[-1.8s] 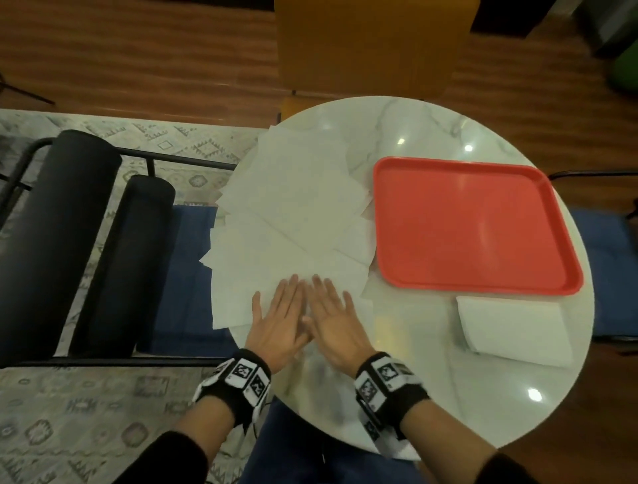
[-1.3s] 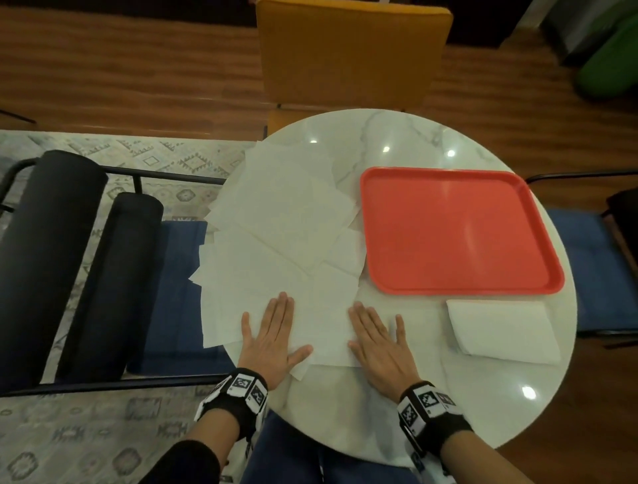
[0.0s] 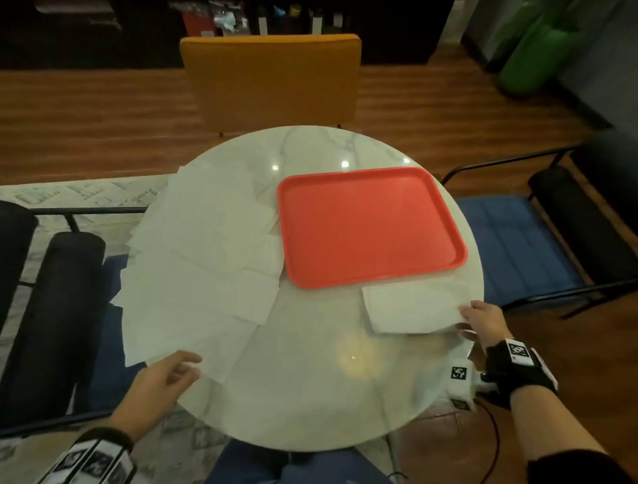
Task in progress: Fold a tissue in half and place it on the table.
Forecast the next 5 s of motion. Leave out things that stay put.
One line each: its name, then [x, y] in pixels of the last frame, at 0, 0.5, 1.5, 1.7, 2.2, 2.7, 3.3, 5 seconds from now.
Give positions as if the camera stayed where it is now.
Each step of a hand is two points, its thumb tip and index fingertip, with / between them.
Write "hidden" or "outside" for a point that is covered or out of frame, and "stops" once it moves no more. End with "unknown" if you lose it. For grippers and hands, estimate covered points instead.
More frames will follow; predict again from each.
white paper tissue: hidden hidden [197, 263] [179, 262] [197, 225] [223, 307] [235, 323] [314, 311]

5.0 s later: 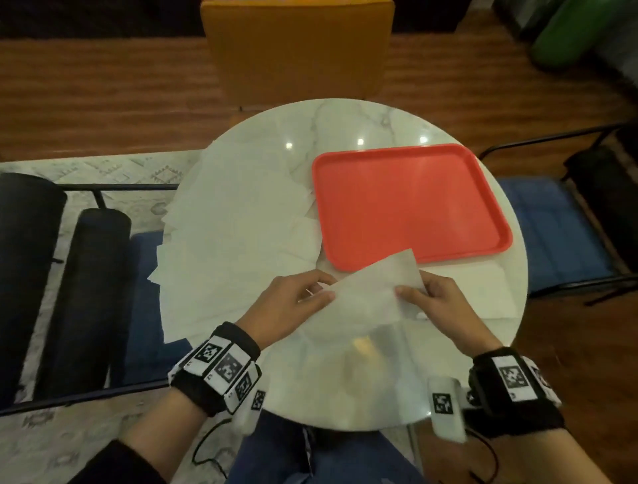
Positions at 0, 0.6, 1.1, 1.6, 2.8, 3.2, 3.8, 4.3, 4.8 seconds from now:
white paper tissue: [367, 295] [426, 292] [462, 291] stops
white paper tissue: hidden hidden hidden [249, 244] [244, 233] [250, 227] [267, 266] [279, 305] [270, 301]

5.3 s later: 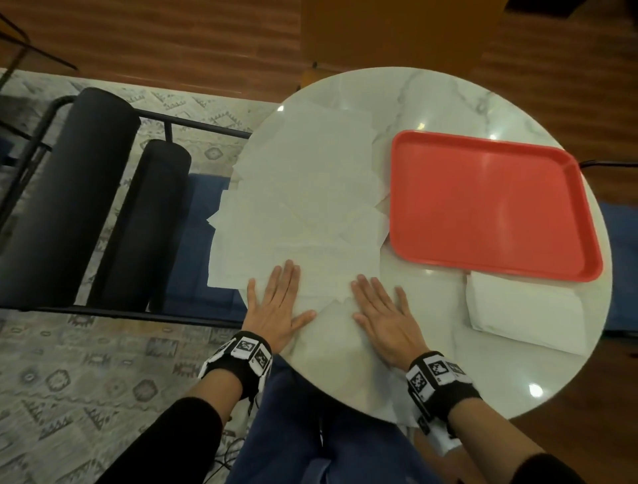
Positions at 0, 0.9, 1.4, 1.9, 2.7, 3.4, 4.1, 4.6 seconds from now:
white paper tissue: [322, 273] [402, 278] [509, 308] [528, 314] stops
white paper tissue: hidden hidden hidden hidden hidden [322, 167] [323, 272] [319, 253]
left hand: [315, 308]/[297, 268] [383, 278]/[390, 277] [346, 306]/[355, 301] unknown
right hand: [358, 314]/[354, 282] [428, 278]/[428, 263] [578, 322]/[574, 320] unknown

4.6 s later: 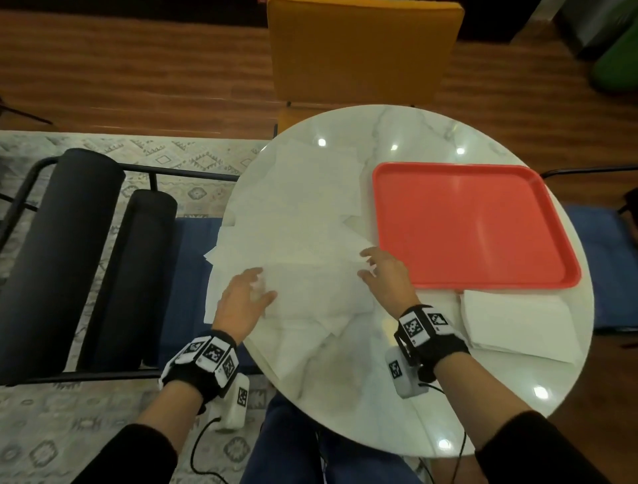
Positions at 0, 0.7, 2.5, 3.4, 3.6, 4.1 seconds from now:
white paper tissue: [317, 290] [314, 299] hidden [506, 315] stops
left hand: [274, 292]/[264, 276] [303, 336]/[284, 306] unknown
right hand: [362, 270]/[361, 256] [343, 329]/[342, 296] unknown

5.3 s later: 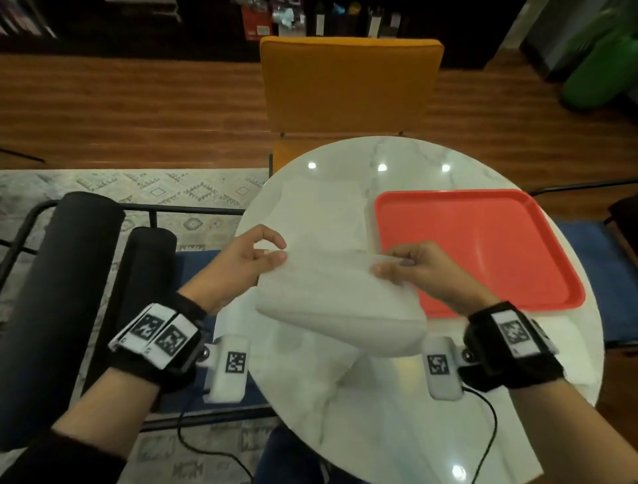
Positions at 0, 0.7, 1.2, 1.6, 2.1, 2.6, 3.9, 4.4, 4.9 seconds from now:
white paper tissue: [339, 301] [317, 324] [318, 346] [318, 350] [326, 351] [331, 343] hidden [540, 345] [540, 345]
left hand: [284, 254]/[285, 249] [276, 288]/[276, 288] [277, 362]/[273, 359] [269, 329]/[272, 316] [302, 352]/[287, 325] [326, 325]/[324, 325] unknown
right hand: [377, 271]/[378, 278] [359, 284]/[357, 284] [368, 359]/[367, 361] [375, 329]/[362, 314] [354, 348]/[360, 315] [348, 335]/[347, 314] unknown

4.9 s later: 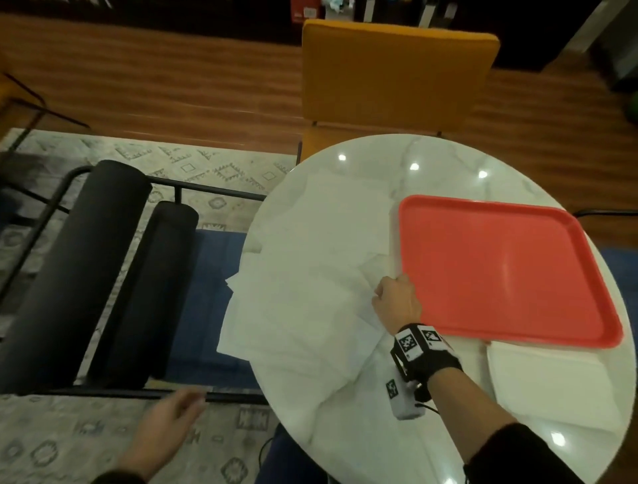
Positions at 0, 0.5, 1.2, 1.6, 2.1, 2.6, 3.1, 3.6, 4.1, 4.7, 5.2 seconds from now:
white paper tissue: [340, 309] [354, 300] [326, 321] [324, 332] [317, 340] [327, 342] [328, 340] [433, 343] [534, 371] [552, 384] [552, 384]

